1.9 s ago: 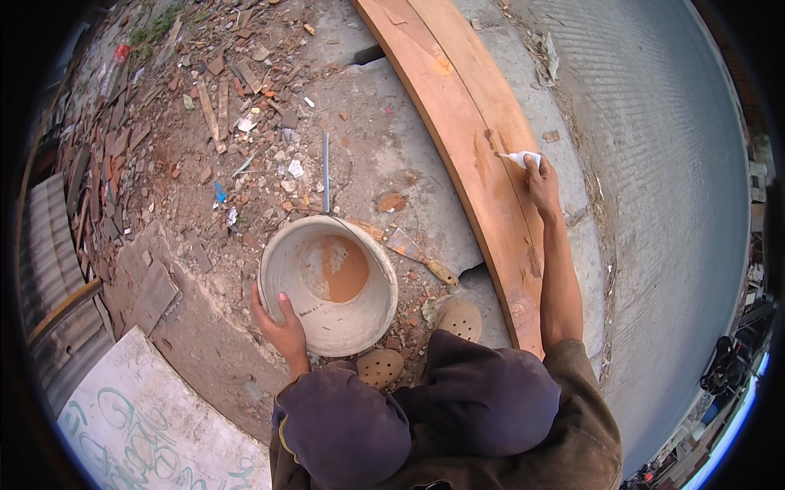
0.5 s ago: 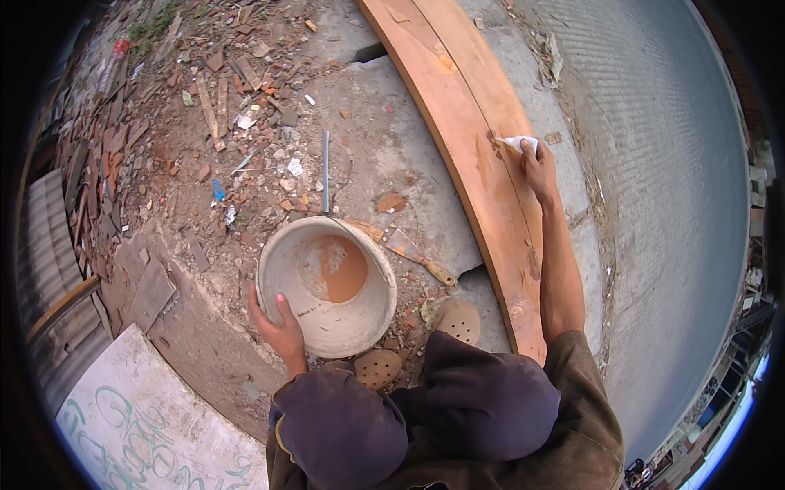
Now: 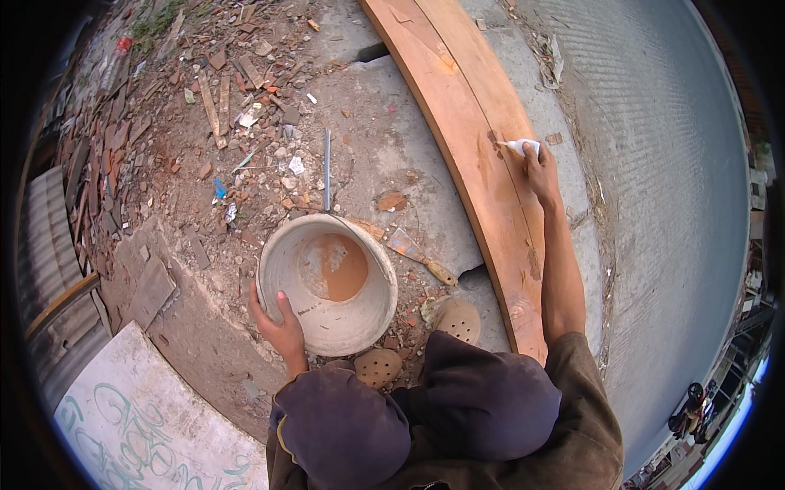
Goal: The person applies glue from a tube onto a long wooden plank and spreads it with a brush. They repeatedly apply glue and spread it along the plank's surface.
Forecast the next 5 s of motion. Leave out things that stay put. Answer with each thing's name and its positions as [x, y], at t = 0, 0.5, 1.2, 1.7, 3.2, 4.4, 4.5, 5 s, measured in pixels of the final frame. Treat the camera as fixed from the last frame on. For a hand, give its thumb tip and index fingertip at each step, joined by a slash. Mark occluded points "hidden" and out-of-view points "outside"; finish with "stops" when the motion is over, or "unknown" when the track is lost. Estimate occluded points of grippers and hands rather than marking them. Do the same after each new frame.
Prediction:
small white glue bottle: [522, 147] [525, 154] [527, 159] [522, 151] [526, 160] [379, 259] [374, 262] [292, 285]
left hand: [278, 293]/[252, 282] [278, 293]/[252, 281] [278, 292]/[253, 281] [279, 292]/[252, 282] [278, 292]/[252, 280] [403, 262]/[406, 247] [395, 264]/[399, 245] [308, 279]/[316, 258]
right hand: [524, 145]/[521, 148] [527, 149]/[524, 156] [529, 156]/[524, 161] [525, 147]/[519, 152] [528, 156]/[523, 162] [400, 277]/[387, 269] [431, 277]/[429, 265] [487, 263]/[497, 256]

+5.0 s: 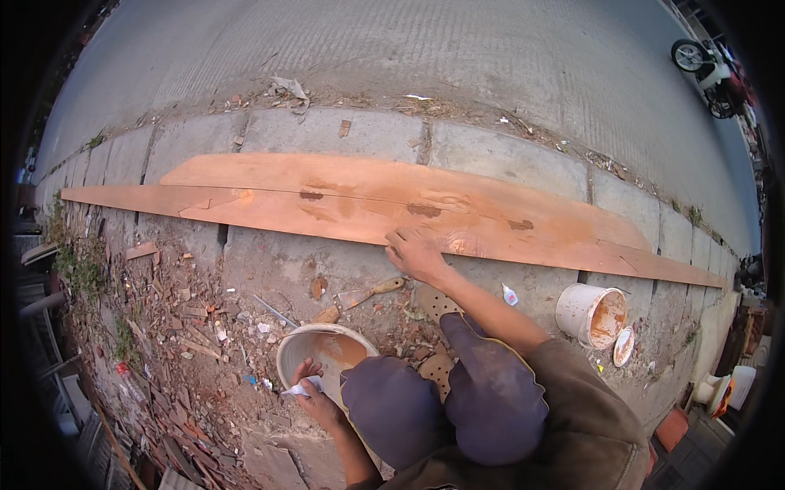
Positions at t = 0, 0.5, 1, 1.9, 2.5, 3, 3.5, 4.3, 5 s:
small white glue bottle: [302, 387] [306, 385] [314, 406] [317, 405] [315, 405] [314, 395] stops
putty knife with wooden handle: [370, 292] [370, 292] [370, 287] [458, 269] [407, 222] [391, 213] [381, 211] [354, 204] [374, 178]
left hand: [300, 377]/[302, 363] [295, 383]/[295, 366] [313, 398]/[307, 387] [311, 400]/[302, 391] [307, 398]/[303, 389] [311, 385]/[305, 379] stops
right hand: [395, 250]/[396, 238] [497, 309]/[498, 302] [399, 305]/[380, 291] [478, 295]/[467, 269] [419, 248]/[413, 226] [398, 241]/[398, 221] [392, 230]/[389, 216] [356, 200]/[361, 188] [377, 174]/[381, 163]

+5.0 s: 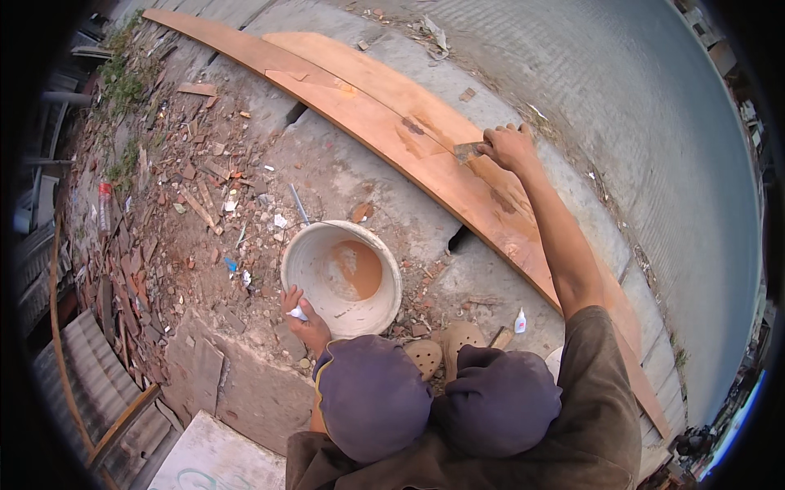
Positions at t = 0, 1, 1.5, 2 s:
putty knife with wooden handle: [472, 151] [504, 201] [464, 162] [480, 170]
right hand: [480, 148]/[487, 143] [506, 211]/[509, 199] [475, 168]/[475, 159] [485, 179]/[487, 165]

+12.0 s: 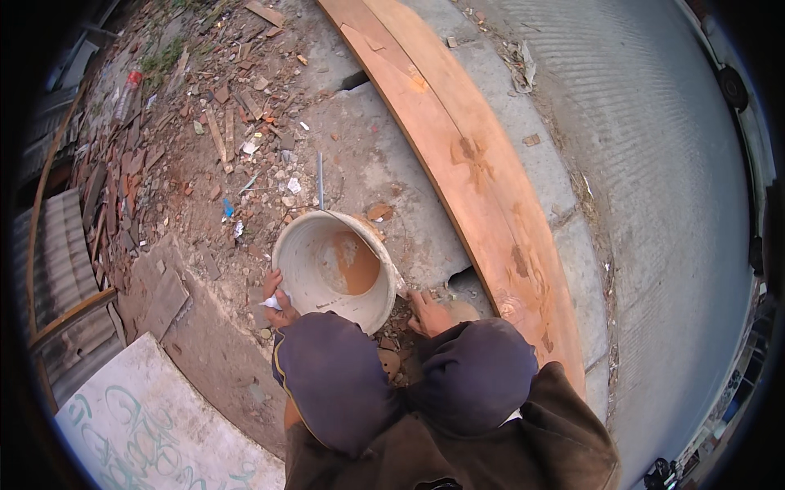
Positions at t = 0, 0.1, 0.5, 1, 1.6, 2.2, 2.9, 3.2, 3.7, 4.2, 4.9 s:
putty knife with wooden handle: [404, 292] [418, 275] [485, 182] [475, 186] [481, 183] [471, 168] [469, 169] [486, 116] [523, 306] [525, 283] [519, 295]
right hand: [413, 319]/[414, 291] [442, 310]/[440, 280] [494, 216]/[493, 196] [485, 201]/[482, 184] [484, 195]/[482, 180] [481, 186]/[479, 174] [474, 182]/[473, 170] [498, 134]/[494, 124] [521, 329]/[524, 307] [526, 308]/[530, 286] [513, 306]/[518, 283]

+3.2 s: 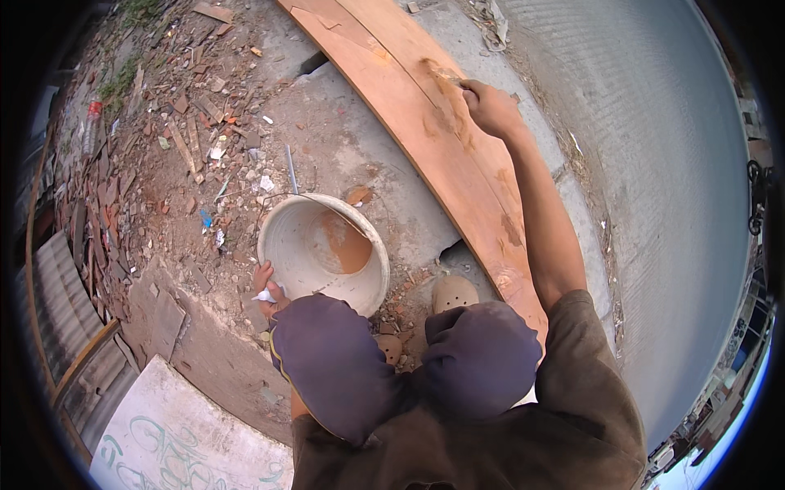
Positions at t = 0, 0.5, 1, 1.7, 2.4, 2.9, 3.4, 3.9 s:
putty knife with wooden handle: [454, 82] [519, 275] [517, 251] [513, 263] [511, 249] [515, 254] [524, 270] [513, 262]
wide off-white bucket with brown powder: [323, 255] [314, 263] stops
left hand: [268, 284]/[268, 270] [252, 285]/[252, 271] stops
right hand: [469, 100]/[464, 90] [518, 298]/[519, 276] [521, 277]/[523, 254] [507, 275]/[511, 251] [505, 261]/[509, 239] [506, 265]/[511, 241] [521, 287]/[527, 260] [506, 264]/[510, 239]

